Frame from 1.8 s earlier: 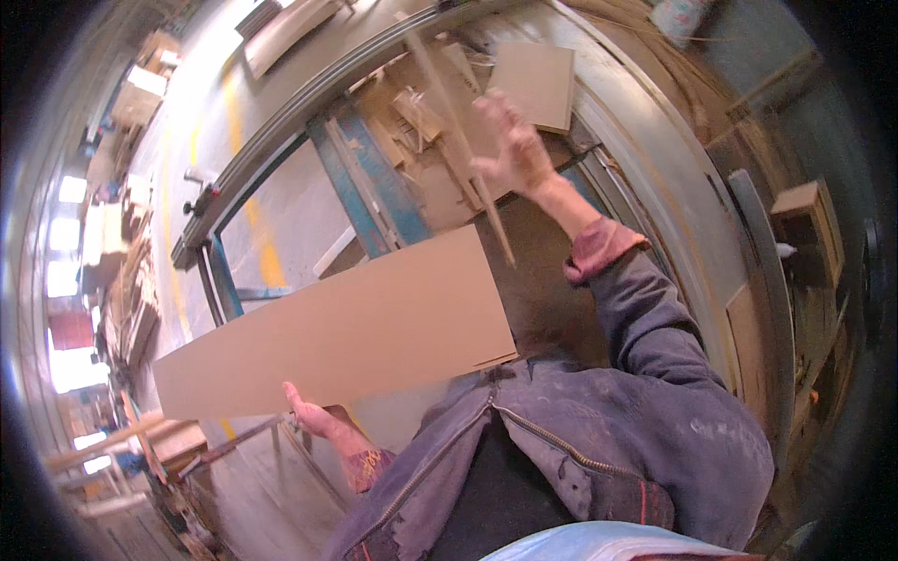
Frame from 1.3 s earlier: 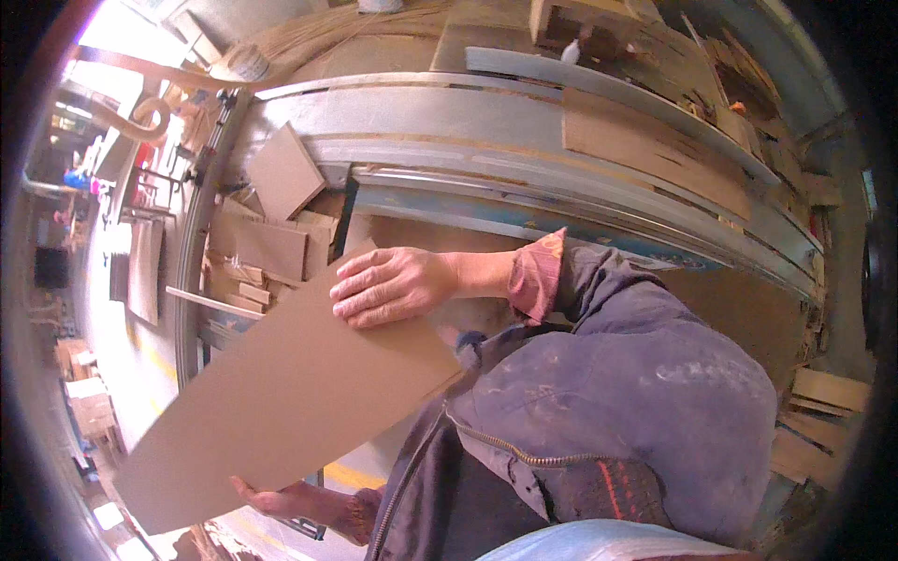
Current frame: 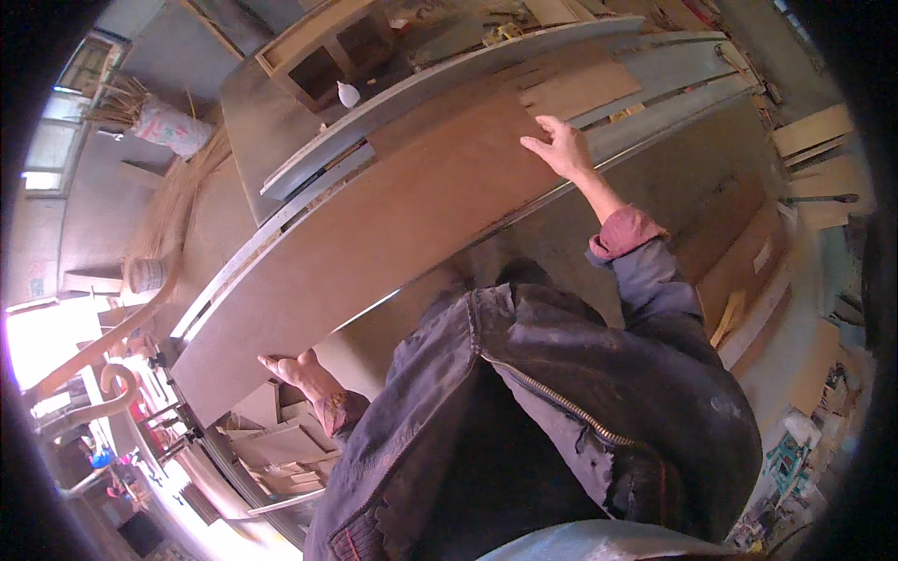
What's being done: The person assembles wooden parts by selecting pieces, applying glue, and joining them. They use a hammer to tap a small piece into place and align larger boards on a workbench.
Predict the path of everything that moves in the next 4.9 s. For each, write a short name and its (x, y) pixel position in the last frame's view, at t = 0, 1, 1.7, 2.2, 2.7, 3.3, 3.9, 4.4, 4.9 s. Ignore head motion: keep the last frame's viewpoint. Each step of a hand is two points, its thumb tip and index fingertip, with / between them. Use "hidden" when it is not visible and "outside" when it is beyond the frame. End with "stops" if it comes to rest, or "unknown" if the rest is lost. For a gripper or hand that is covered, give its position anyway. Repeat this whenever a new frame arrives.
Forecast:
long brown MDF board: (372, 245) (379, 193) (382, 188) (365, 201) (333, 217) (360, 223) (391, 202) (407, 190) (410, 188)
left hand: (261, 351)/(257, 336) (287, 296)/(270, 291) (288, 288)/(303, 299) (297, 283)/(306, 302) (252, 359)/(246, 359) (218, 352)/(213, 363) (206, 337)/(204, 354) (215, 338)/(216, 352) (219, 330)/(217, 345)
right hand: (522, 144)/(537, 122) (488, 170)/(491, 135) (492, 170)/(492, 135) (496, 162)/(489, 130) (516, 156)/(504, 126) (501, 160)/(500, 130) (466, 141)/(476, 119) (488, 128)/(497, 109) (502, 120)/(509, 103)

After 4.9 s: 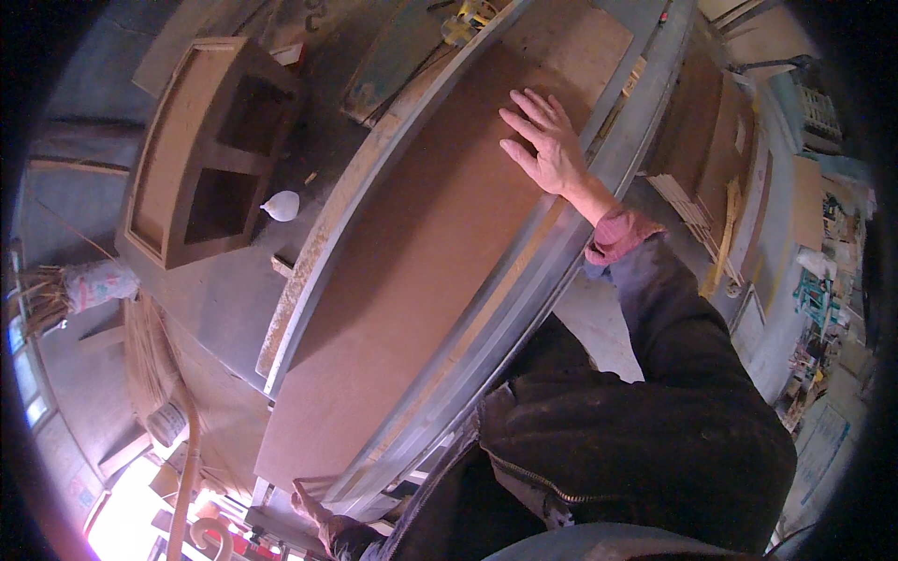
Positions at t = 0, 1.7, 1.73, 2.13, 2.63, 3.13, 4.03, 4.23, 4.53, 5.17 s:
long brown MDF board: (414, 259) (415, 250) (415, 249) (424, 233) (435, 213) (449, 194) (486, 149) (492, 134) (493, 125) (471, 161)
left hand: (293, 480)/(297, 488) (457, 319)/(422, 282) (457, 318)/(422, 282) (467, 307)/(434, 268) (477, 291)/(445, 251) (489, 274)/(456, 233) (515, 237)/(482, 195) (519, 229)/(487, 184) (526, 213)/(498, 170) (540, 191)/(508, 146)
right hand: (506, 141)/(505, 112) (477, 162)/(475, 132) (477, 161)/(475, 131) (489, 147)/(486, 118) (500, 130)/(497, 103) (509, 117)/(508, 90) (532, 89)/(529, 66) (534, 84)/(532, 62) (543, 71)/(542, 52) (530, 87)/(524, 63)

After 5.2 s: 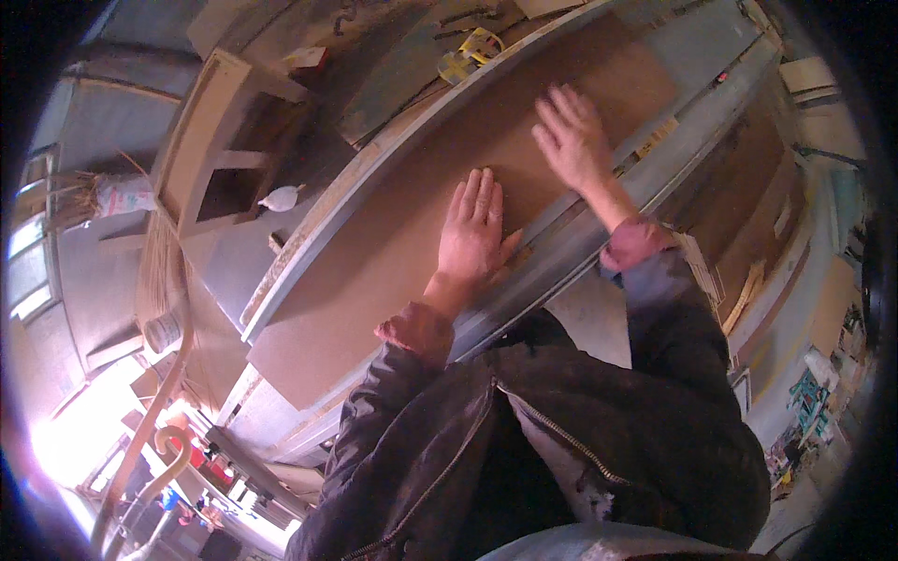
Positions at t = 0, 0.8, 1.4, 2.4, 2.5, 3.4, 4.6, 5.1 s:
long brown MDF board: (456, 189) (429, 220) (452, 216) (492, 179) (500, 172) (470, 199) (483, 190) (502, 173)
left hand: (516, 233)/(495, 184) (421, 312)/(383, 256) (433, 302)/(395, 246) (481, 263)/(445, 198) (491, 258)/(454, 193) (500, 245)/(460, 181) (448, 293)/(405, 231) (475, 270)/(433, 206)
right hand: (537, 126)/(538, 100) (502, 155)/(498, 129) (518, 144)/(514, 116) (569, 103)/(564, 79) (576, 97)/(571, 74) (482, 174)/(478, 148) (519, 147)/(511, 127) (548, 124)/(540, 102)

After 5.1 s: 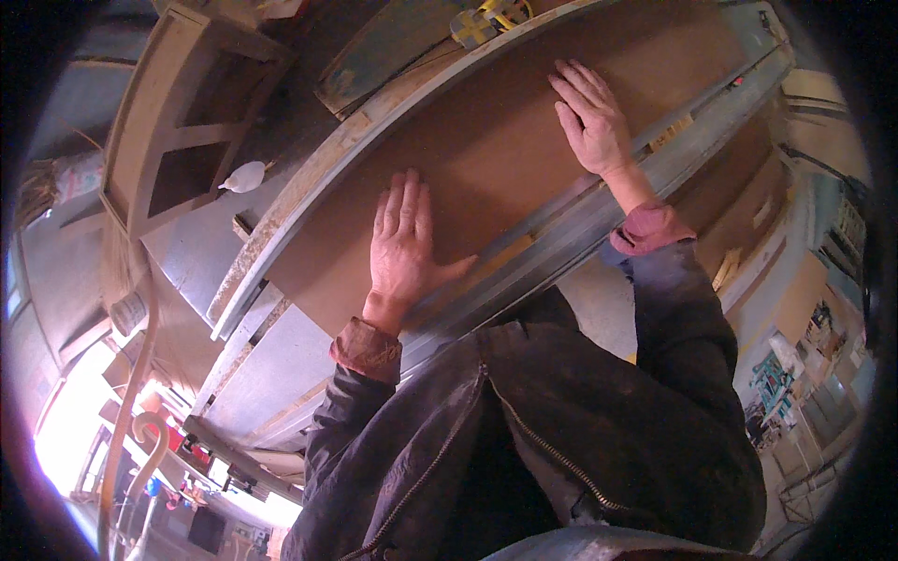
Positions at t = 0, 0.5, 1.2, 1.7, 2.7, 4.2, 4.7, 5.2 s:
long brown MDF board: (505, 151) (535, 129) (617, 84) (597, 92) (574, 119) (634, 77) (648, 66) (659, 54)
left hand: (467, 255)/(424, 184) (496, 236)/(453, 160) (518, 204)/(487, 130) (542, 192)/(503, 114) unknown
right hand: (561, 102)/(554, 77) (586, 85)/(579, 61) (607, 70)/(604, 50) (589, 75)/(587, 50) (550, 105)/(543, 80) (633, 58)/(625, 38) (651, 48)/(642, 28) (666, 42)/(658, 23)

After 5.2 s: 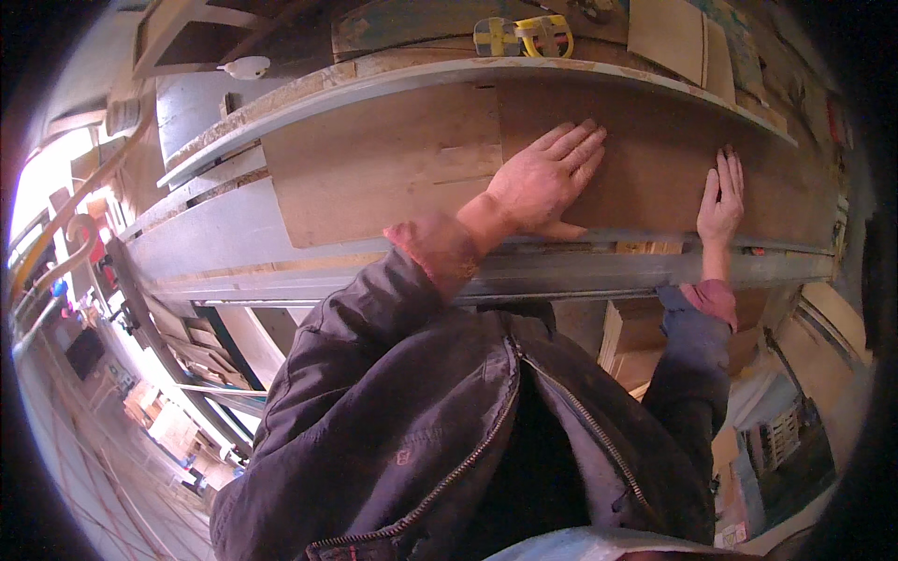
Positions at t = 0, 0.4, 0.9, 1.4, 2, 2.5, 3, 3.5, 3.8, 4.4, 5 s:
long brown MDF board: (695, 175) (705, 173) (720, 173) (728, 177) (723, 178) (726, 190) (741, 200) (741, 208) (737, 244) (712, 349) (222, 534)
right hand: (714, 171)/(719, 151) (722, 173)/(727, 152) (733, 175)/(737, 155) (737, 195)/(757, 201) (738, 213)/(744, 221) (732, 214)/(742, 220) (729, 219)/(735, 223) (728, 232)/(731, 230) (759, 254)/(749, 236) (730, 396)/(757, 360) (306, 538)/(292, 545)

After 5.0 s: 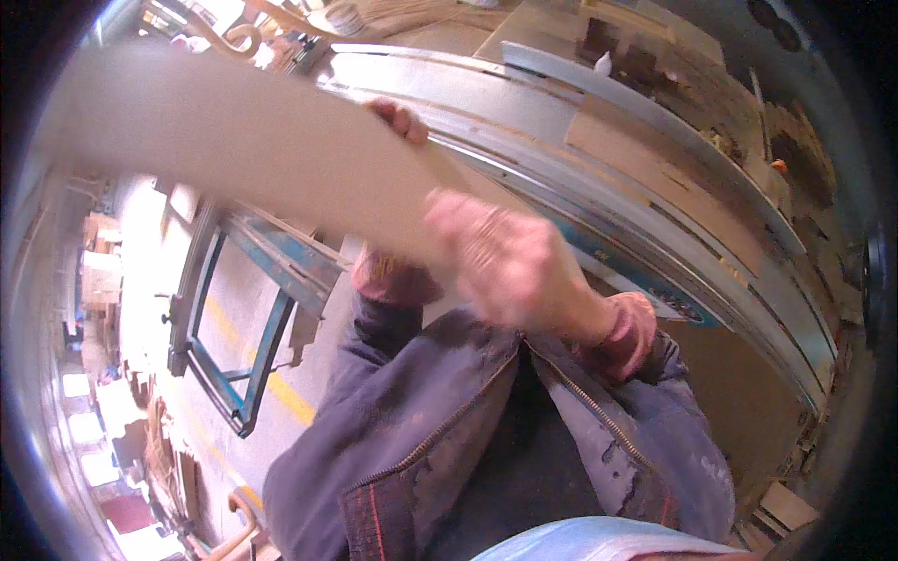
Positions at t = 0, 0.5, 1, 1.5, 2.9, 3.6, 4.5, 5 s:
long brown MDF board: (267, 147) (364, 313) (366, 302) (292, 288) (249, 241) (234, 223) (223, 207) (229, 207)
left hand: (345, 125)/(379, 111) (242, 312)/(273, 312) (258, 355)/(286, 364) (242, 317)/(253, 322) (319, 285)/(321, 292) (266, 179)/(272, 180) (251, 178)/(254, 178) (259, 173)/(262, 174)
right hand: (457, 251)/(437, 229) (397, 316)/(378, 283) (437, 190)/(428, 170) (358, 184)/(358, 174) (294, 191)/(293, 191) (284, 189)/(282, 195) (335, 125)/(346, 117) (329, 130)/(343, 123)

